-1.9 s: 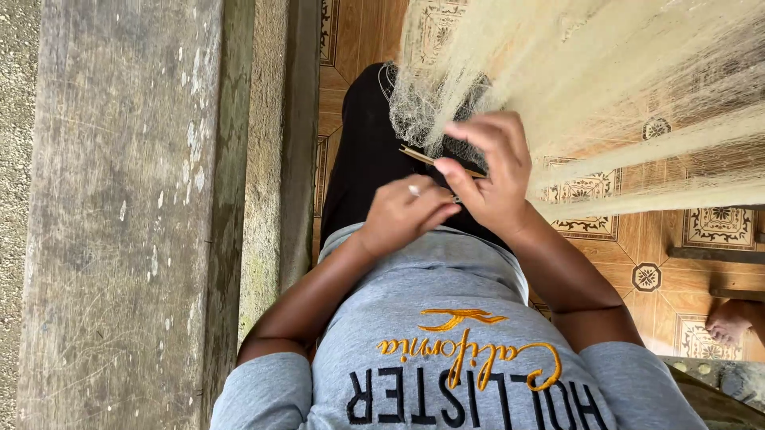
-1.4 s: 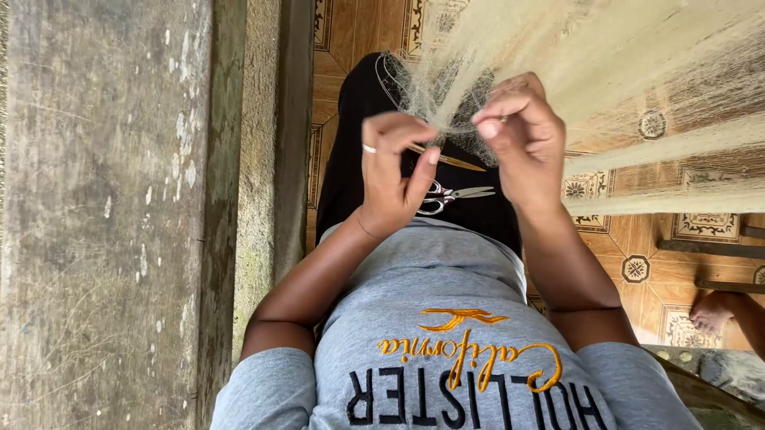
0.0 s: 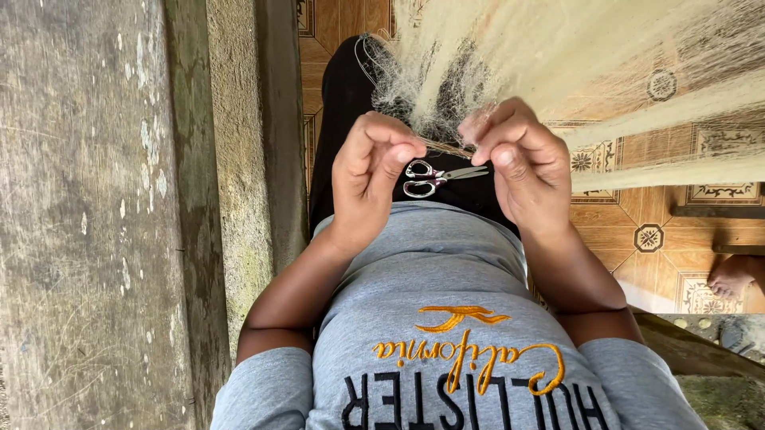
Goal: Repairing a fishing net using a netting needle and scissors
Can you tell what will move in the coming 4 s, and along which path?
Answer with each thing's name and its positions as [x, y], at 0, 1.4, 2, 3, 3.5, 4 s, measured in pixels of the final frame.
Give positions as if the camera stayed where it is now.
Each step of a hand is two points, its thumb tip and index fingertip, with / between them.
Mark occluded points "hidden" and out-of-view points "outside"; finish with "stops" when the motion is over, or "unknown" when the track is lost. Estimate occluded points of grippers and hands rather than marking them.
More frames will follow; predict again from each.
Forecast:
pale nylon fishing net: [460, 69] [448, 74] [426, 70] [417, 77] [417, 72] [431, 65]
left hand: [407, 145]/[415, 145] [377, 131]/[381, 139] [339, 83]/[344, 96] [338, 87]/[344, 100] [347, 94]/[352, 108] [425, 139]/[430, 134]
right hand: [501, 149]/[479, 158] [452, 130]/[457, 128] [469, 61]/[478, 62] [428, 128]/[439, 118] [422, 111]/[412, 106] [444, 124]/[436, 127]

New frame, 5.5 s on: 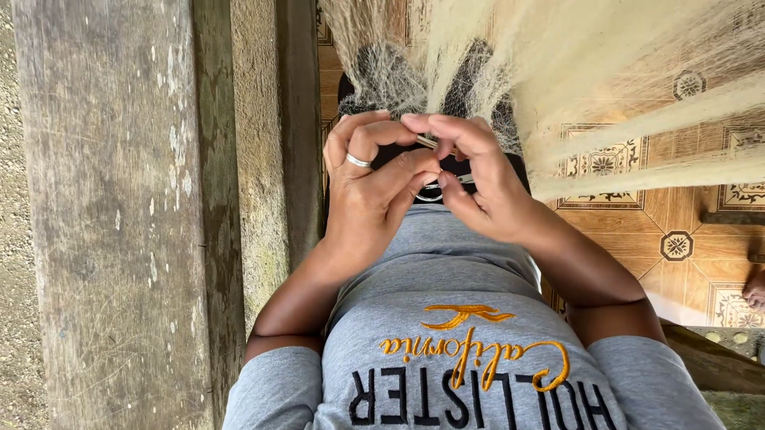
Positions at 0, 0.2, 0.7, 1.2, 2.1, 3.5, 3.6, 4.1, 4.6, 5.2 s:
orange netting needle: [428, 142] [428, 142] [428, 142] [428, 142] [442, 142] [391, 113] [396, 123] [376, 70] [330, 102] [388, 121]
pale nylon fishing net: [460, 66] [457, 65] [459, 64] [449, 71] [449, 72] [447, 45] [451, 46] [452, 56] [470, 78] [475, 69]
left hand: [433, 169]/[436, 155] [426, 160]/[432, 142] [415, 177]/[414, 174] [421, 164]/[429, 161] [431, 154]/[434, 156] [429, 122]/[421, 121] [432, 133]/[428, 122] [423, 80]/[415, 63] [341, 99]/[339, 106] [428, 148]/[406, 102]
right hand: [441, 169]/[433, 125] [427, 175]/[421, 123] [439, 181]/[442, 147] [483, 154]/[468, 131] [503, 106]/[486, 110] [430, 97]/[427, 66] [428, 101]/[429, 102] [477, 125]/[475, 124] [565, 117]/[568, 118] [503, 165]/[469, 144]

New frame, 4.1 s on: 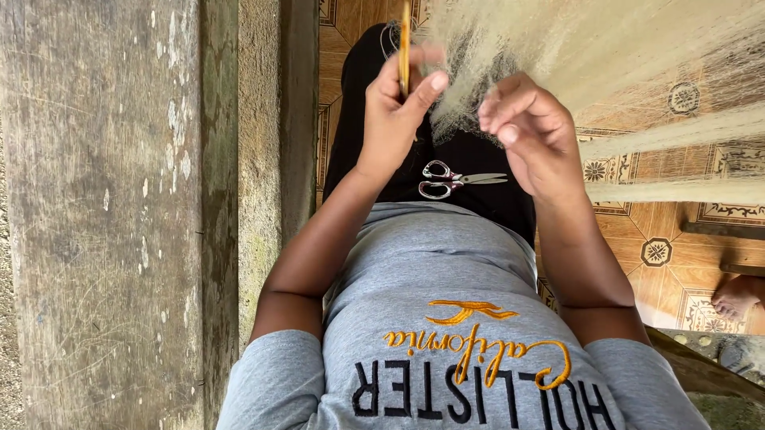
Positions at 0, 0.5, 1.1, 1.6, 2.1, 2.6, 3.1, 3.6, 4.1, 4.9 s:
orange netting needle: [405, 66] [348, 97] [405, 120] [361, 142] [329, 127] [305, 113] [307, 110] [311, 114] [351, 117] [392, 122]
pale nylon fishing net: [478, 57] [494, 81] [499, 72] [493, 76] [479, 73] [461, 68] [461, 64] [468, 63] [470, 69] [486, 70]
left hand: [444, 79]/[436, 60] [357, 92]/[355, 99] [444, 150]/[423, 101] [384, 133]/[382, 132] [340, 114]/[339, 117] [314, 101]/[317, 106] [316, 95]/[319, 101] [321, 103]/[324, 110] [378, 116]/[375, 108] [428, 131]/[422, 130]
right hand: [499, 130]/[497, 129] [585, 128]/[587, 130] [520, 172]/[484, 148] [574, 155]/[570, 156] [531, 121]/[516, 125] [511, 117]/[514, 113] [485, 113]/[461, 97] [440, 121]/[449, 99] [469, 161]/[484, 157] [468, 163]/[480, 156]

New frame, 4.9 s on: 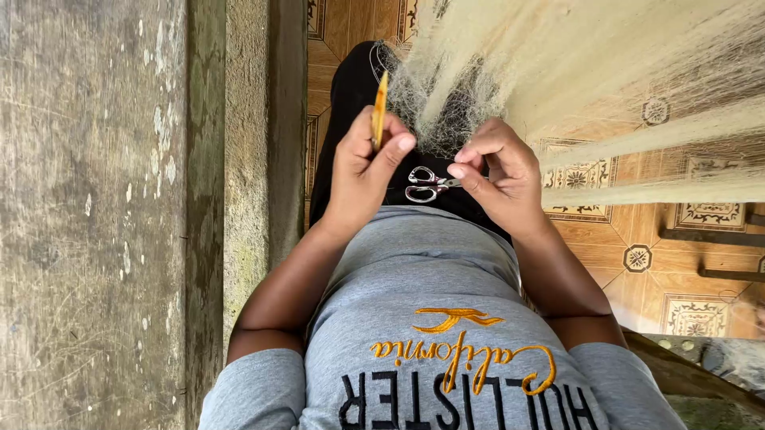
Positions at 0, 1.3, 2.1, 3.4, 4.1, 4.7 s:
orange netting needle: [378, 125] [343, 119] [363, 119] [347, 104] [351, 96] [358, 90]
pale nylon fishing net: [466, 78] [466, 81] [465, 98] [459, 87] [462, 86] [474, 85]
left hand: [412, 135]/[407, 134] [360, 120]/[367, 129] [383, 123]/[382, 132] [370, 91]/[371, 104] [375, 83]/[380, 101] [382, 80]/[385, 95]
right hand: [452, 166]/[463, 159] [456, 175]/[465, 163] [485, 153]/[498, 121] [562, 79]/[554, 87] [512, 86]/[542, 89] [534, 129]/[526, 155]

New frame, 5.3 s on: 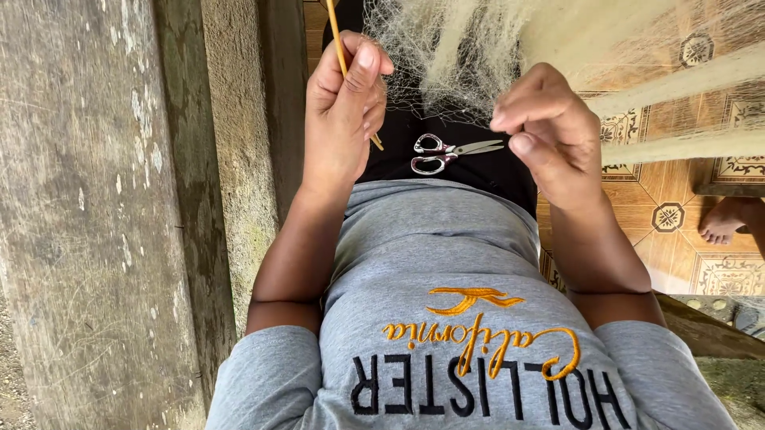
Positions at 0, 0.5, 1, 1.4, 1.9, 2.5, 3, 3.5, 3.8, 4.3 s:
orange netting needle: [344, 69] [340, 96] [387, 83] [386, 61] [380, 57] [370, 77] [376, 76] [373, 130] [405, 103] [389, 91]
pale nylon fishing net: [460, 57] [451, 55] [470, 48] [477, 40] [475, 28] [474, 24] [466, 24] [469, 30] stops
left hand: [370, 51]/[378, 69] [365, 83]/[374, 97] [416, 77]/[422, 95] [414, 49]/[425, 68] [407, 44]/[415, 63] [396, 62]/[414, 76] [407, 69]/[423, 66] [421, 117]/[417, 93] [463, 114]/[444, 80] [447, 104]/[424, 66]
right hand: [512, 138]/[506, 127] [465, 124]/[472, 63] [471, 120]/[477, 89] [501, 105]/[501, 100] [495, 113]/[501, 101] [484, 116]/[495, 103] [474, 114]/[493, 102] [457, 137]/[483, 125] [447, 145]/[475, 135] [449, 149]/[466, 131]

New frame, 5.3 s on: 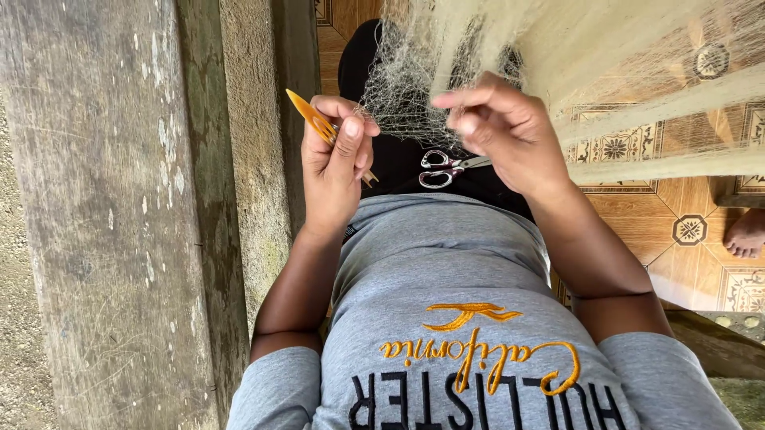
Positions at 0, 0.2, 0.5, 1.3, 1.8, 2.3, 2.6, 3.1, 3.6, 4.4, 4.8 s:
orange netting needle: [326, 131] [343, 123] [344, 112] [331, 111] [339, 116] [326, 118] [319, 107] [315, 89] [312, 86] [375, 178] [371, 181]
pale nylon fishing net: [442, 66] [460, 66] [451, 69] [445, 75] [449, 86] [460, 76] [469, 76] [473, 68] [458, 63] [452, 69] [444, 80]
left hand: [355, 120]/[350, 124] [370, 109]/[367, 115] [371, 99]/[368, 104] [352, 97]/[350, 104] [362, 103]/[362, 111] [345, 102]/[345, 109] [336, 92]/[337, 96] [326, 72]/[330, 78] [327, 76]/[322, 63] [383, 139]/[391, 124] [380, 142]/[392, 120]
right hand: [456, 122]/[440, 101] [441, 166]/[415, 139] [484, 93]/[486, 92] [497, 79]/[481, 79] [454, 138]/[460, 138] [536, 62]/[532, 56] [466, 170]/[452, 159] outside/[592, 52] [556, 36]/outside [508, 98]/[585, 70] [493, 129]/[498, 115]

